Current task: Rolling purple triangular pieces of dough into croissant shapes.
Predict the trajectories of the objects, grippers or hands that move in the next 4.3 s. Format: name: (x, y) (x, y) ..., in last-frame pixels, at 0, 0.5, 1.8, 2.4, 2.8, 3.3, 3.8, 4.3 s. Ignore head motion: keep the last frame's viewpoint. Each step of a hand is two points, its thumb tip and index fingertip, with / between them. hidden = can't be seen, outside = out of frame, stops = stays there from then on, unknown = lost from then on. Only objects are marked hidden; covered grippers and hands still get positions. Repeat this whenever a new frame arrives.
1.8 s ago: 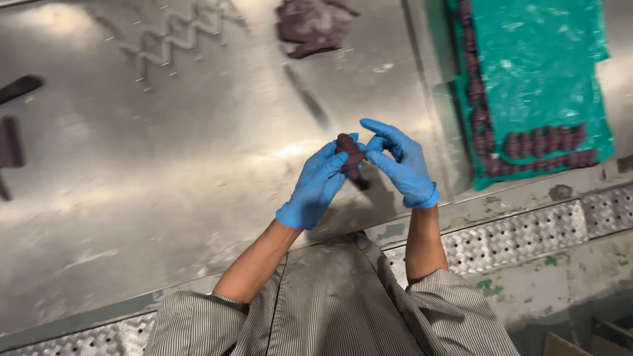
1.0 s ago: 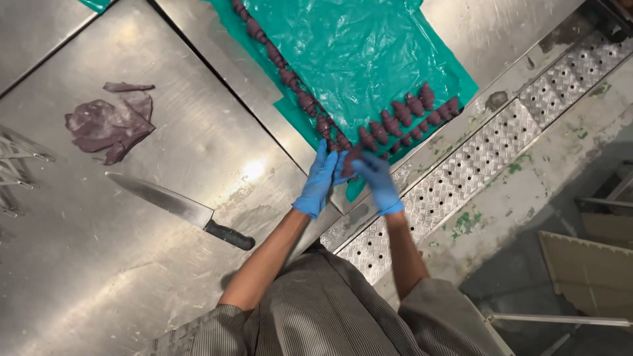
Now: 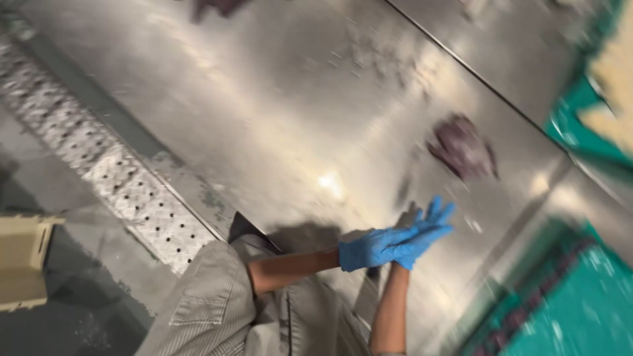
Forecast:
purple dough piece: hidden (246, 36) (294, 188) (305, 179) (306, 165) (307, 163) (305, 168) (301, 169)
left hand: (407, 251)/(418, 226) (233, 44)/(238, 21) (292, 200)/(296, 192) (297, 224)/(303, 192) (292, 226)/(301, 195) (294, 225)/(304, 193) (283, 185)/(286, 178) (273, 178)/(282, 177)
right hand: (449, 231)/(450, 206) (395, 246)/(400, 240) (304, 172)/(294, 169) (309, 164)/(302, 160) (326, 123)/(316, 122) (336, 104)/(324, 106) (303, 195)/(306, 186) (298, 195)/(300, 190)

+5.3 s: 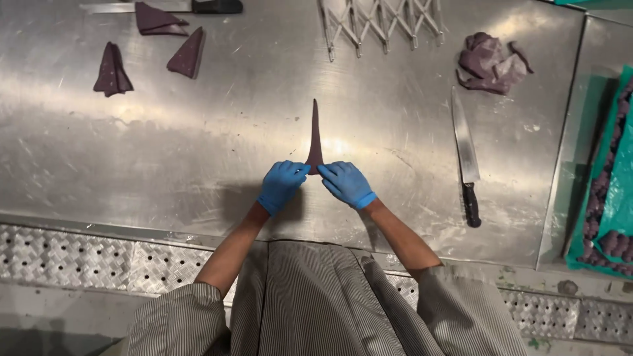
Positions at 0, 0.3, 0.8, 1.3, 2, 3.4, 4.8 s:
purple dough piece: (315, 150) (315, 150) (325, 148) (326, 139) (321, 146) (326, 144) (465, 209)
left hand: (301, 175)/(306, 167) (307, 177)/(304, 165) (313, 170)/(309, 162) (314, 169)/(317, 158) (318, 168)/(321, 159) (316, 143)/(325, 140) (445, 205)/(454, 195)
right hand: (324, 178)/(321, 165) (317, 177)/(322, 169) (323, 166)/(331, 162) (329, 167)/(324, 158) (320, 165)/(316, 159) (332, 152)/(334, 123) (468, 214)/(477, 184)

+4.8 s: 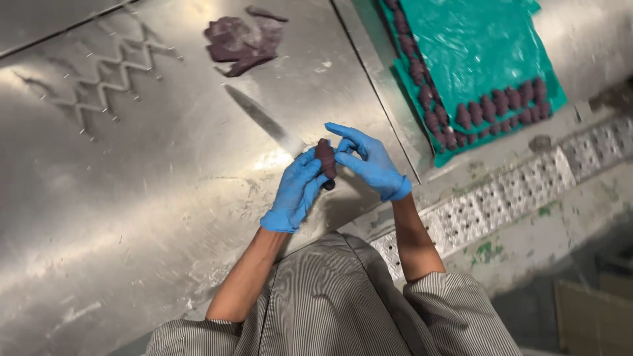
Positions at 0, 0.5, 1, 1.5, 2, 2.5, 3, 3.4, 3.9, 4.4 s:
purple dough piece: (325, 158) (420, 126) (518, 101) (547, 52) (540, 58) (582, 68) stops
purple dough piece: (35, 195) (35, 195) (35, 195) (35, 195) (35, 195) (35, 195) (35, 195) (113, 185) (142, 231) (255, 258)
purple dough triangle: (39, 194) (39, 194) (39, 194) (39, 194) (39, 194) (39, 194) (39, 194) (117, 184) (153, 226) (266, 223)
left hand: (317, 163)/(326, 148) (365, 140)/(376, 135) (412, 145)/(410, 138) (392, 162)/(395, 156) (388, 165)/(390, 160) (311, 172)/(317, 168) (179, 231)/(164, 227) (143, 189)/(113, 192) (155, 213)/(147, 212) (263, 237)/(250, 222)
right hand: (338, 159)/(328, 128) (392, 145)/(392, 120) (473, 120)/(472, 120) (502, 78)/(509, 76) (501, 83)/(508, 81) (508, 52)/(505, 61) (415, 96)/(394, 121) (375, 125)/(360, 139) (256, 226)/(248, 207) (274, 207)/(271, 207)

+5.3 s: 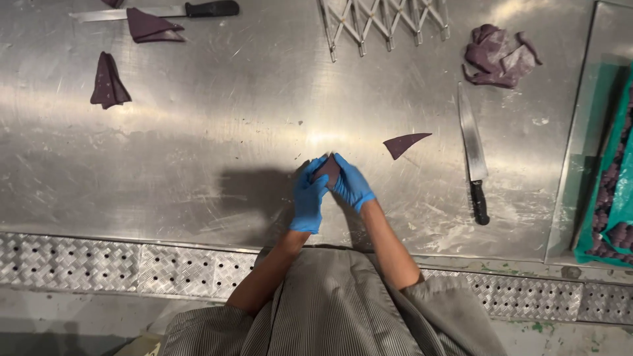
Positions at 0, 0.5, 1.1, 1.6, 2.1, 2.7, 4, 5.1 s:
purple dough piece: (328, 170) (319, 163) (318, 151) (313, 148) (316, 153) (315, 148) (313, 144) (312, 143)
left hand: (323, 178)/(318, 161) (318, 205)/(300, 179) (336, 207)/(322, 174) (334, 210)/(319, 178) (329, 211)/(318, 176) (303, 174)/(302, 161) (307, 178)/(309, 164) (309, 176)/(310, 164)
right hand: (341, 154)/(322, 159) (321, 148)/(315, 148) (319, 124)/(313, 124) (306, 82)/(299, 86) (308, 93)/(311, 78) (325, 175)/(327, 163) (323, 175)/(321, 163) (320, 171)/(320, 163)

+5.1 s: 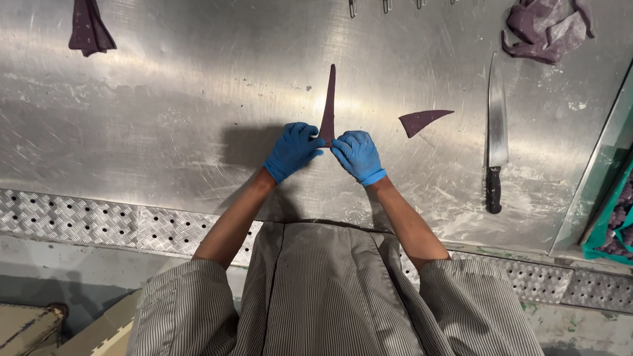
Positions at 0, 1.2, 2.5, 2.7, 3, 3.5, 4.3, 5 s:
purple dough piece: (327, 121) (331, 128) outside outside outside outside outside outside
left hand: (320, 155)/(322, 142) (327, 145)/(329, 130) (477, 199)/(483, 198) (508, 241)/(514, 236) (531, 267)/(534, 266) (554, 274)/(554, 272) (587, 249)/(593, 241) (627, 260)/(632, 253)
right hand: (333, 151)/(334, 142) (328, 143)/(331, 128) (496, 220)/(518, 192) (523, 260)/(547, 233) (547, 287)/(567, 262) (569, 288)/(586, 271) (627, 272)/outside outside

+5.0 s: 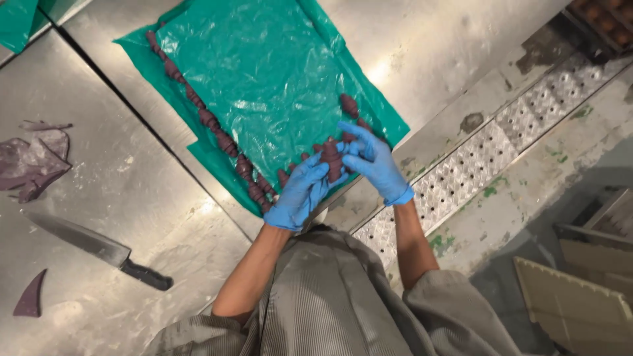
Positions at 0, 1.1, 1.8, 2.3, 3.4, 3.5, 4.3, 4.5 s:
purple dough piece: (331, 158) (368, 94) (358, 147) (358, 147) (358, 147) (358, 147) hidden hidden
purple dough triangle: (30, 299) (30, 299) (30, 299) (90, 292) (133, 273) (134, 271) (119, 308) (108, 307)
left hand: (326, 167)/(339, 146) (357, 105)/(341, 107) (267, 197)/(257, 187) (106, 281)/(85, 280) (156, 268)/(145, 255) (158, 275)/(134, 257) (158, 286)/(163, 269) (156, 284)/(164, 268)
right hand: (345, 162)/(340, 130) (441, 177)/(436, 170) (402, 169)/(392, 163) (377, 200)/(349, 206) (166, 239)/(166, 238) (159, 245)/(162, 243) (155, 263)/(159, 266) (139, 268)/(138, 270)

